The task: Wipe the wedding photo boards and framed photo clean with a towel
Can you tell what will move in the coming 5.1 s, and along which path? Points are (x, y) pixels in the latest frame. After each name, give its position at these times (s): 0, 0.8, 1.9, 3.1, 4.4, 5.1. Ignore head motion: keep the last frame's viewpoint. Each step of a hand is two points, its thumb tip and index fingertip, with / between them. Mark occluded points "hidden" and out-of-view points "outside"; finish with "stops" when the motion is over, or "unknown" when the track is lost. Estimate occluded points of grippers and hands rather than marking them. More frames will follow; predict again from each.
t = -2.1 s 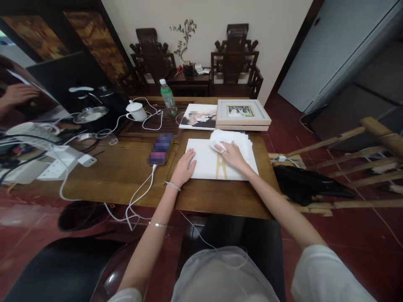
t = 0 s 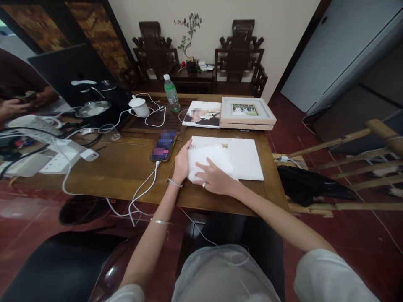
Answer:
white folded towel: (211, 164) (205, 139) (249, 144) (247, 139) (231, 142) (230, 154)
left hand: (186, 148)/(193, 140) (199, 159)/(202, 151) stops
right hand: (198, 180)/(195, 181) (189, 141)/(190, 143) (239, 147)/(242, 154) (236, 139)/(238, 146) (219, 145)/(217, 149) (228, 166)/(214, 160)

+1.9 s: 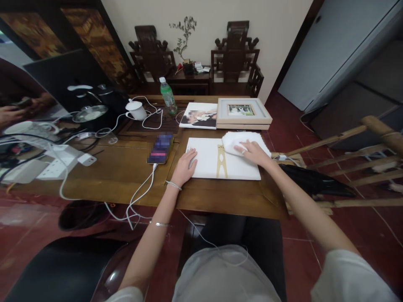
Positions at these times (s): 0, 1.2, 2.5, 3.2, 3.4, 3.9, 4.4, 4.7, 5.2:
white folded towel: (246, 144) (243, 139) (227, 143) (227, 155) (226, 146) (227, 178) (222, 145) (224, 170) (222, 150)
right hand: (236, 147)/(239, 155) (233, 139)/(235, 146) (216, 146)/(214, 150) (225, 167)/(211, 161) (225, 161)/(211, 156) (220, 197)/(210, 196) (217, 156)/(207, 152) (219, 187)/(208, 185) (218, 165)/(207, 161)

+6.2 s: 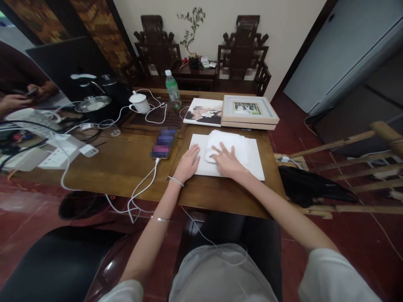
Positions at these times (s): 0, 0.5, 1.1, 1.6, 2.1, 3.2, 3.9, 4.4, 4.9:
white folded towel: (227, 148) (213, 169) (212, 139) (241, 137) (257, 174) (259, 176) (255, 150) (252, 161) (240, 145)
left hand: (200, 157)/(203, 148) (188, 147)/(193, 140) (199, 156)/(202, 150) stops
right hand: (222, 163)/(210, 158) (207, 184)/(198, 187) (203, 147)/(196, 147) (234, 141)/(225, 141) (257, 190)/(242, 188) (268, 194)/(251, 197) (258, 166)/(245, 164) (258, 176)/(244, 178) (234, 156)/(223, 151)

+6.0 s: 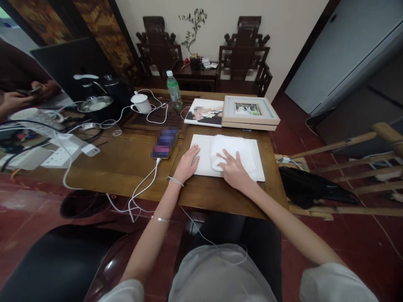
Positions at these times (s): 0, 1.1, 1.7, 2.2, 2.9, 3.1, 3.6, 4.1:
white folded towel: (232, 156) (232, 166) (255, 149) (257, 171) (253, 161) (257, 173) (255, 146) (257, 173)
right hand: (229, 171)/(217, 169) (229, 181)/(216, 181) (253, 162)/(242, 157) (259, 189)/(244, 189) (251, 176)/(239, 174) (259, 192)/(243, 192) (253, 159)/(240, 155) (262, 191)/(244, 190)

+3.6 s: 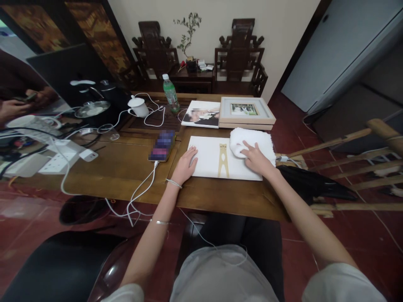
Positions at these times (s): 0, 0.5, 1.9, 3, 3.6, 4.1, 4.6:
white folded towel: (252, 146) (254, 172) (248, 144) (249, 159) (247, 146) (250, 164) (247, 150)
right hand: (250, 159)/(238, 155) (259, 190)/(242, 190) (246, 157)/(235, 153) (247, 173)/(236, 171) (245, 157)/(235, 157) (249, 179)/(237, 177) (245, 161)/(235, 162)

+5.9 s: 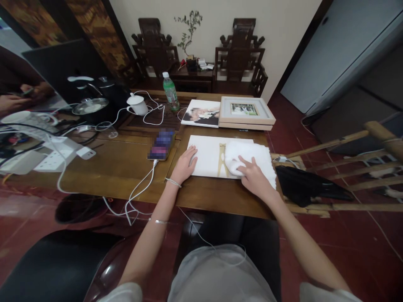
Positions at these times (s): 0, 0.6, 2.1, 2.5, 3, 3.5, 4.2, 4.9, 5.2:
white folded towel: (249, 162) (247, 152) (249, 153) (227, 161) (233, 147) (214, 173) (213, 138) (258, 170) (257, 170)
left hand: (197, 158)/(200, 151) (196, 158)/(199, 151) (197, 158)/(199, 151) (197, 158)/(199, 150) (197, 157)/(200, 150) (186, 149)/(192, 142) (196, 158)/(199, 149) (195, 159)/(193, 147) (191, 152)/(190, 144)
right hand: (246, 176)/(236, 174) (246, 163)/(236, 165) (251, 167)/(238, 166) (225, 175)/(213, 177) (234, 160)/(221, 160) (220, 189)/(208, 196) (207, 144)/(199, 144) (266, 191)/(252, 193) (261, 189)/(248, 188)

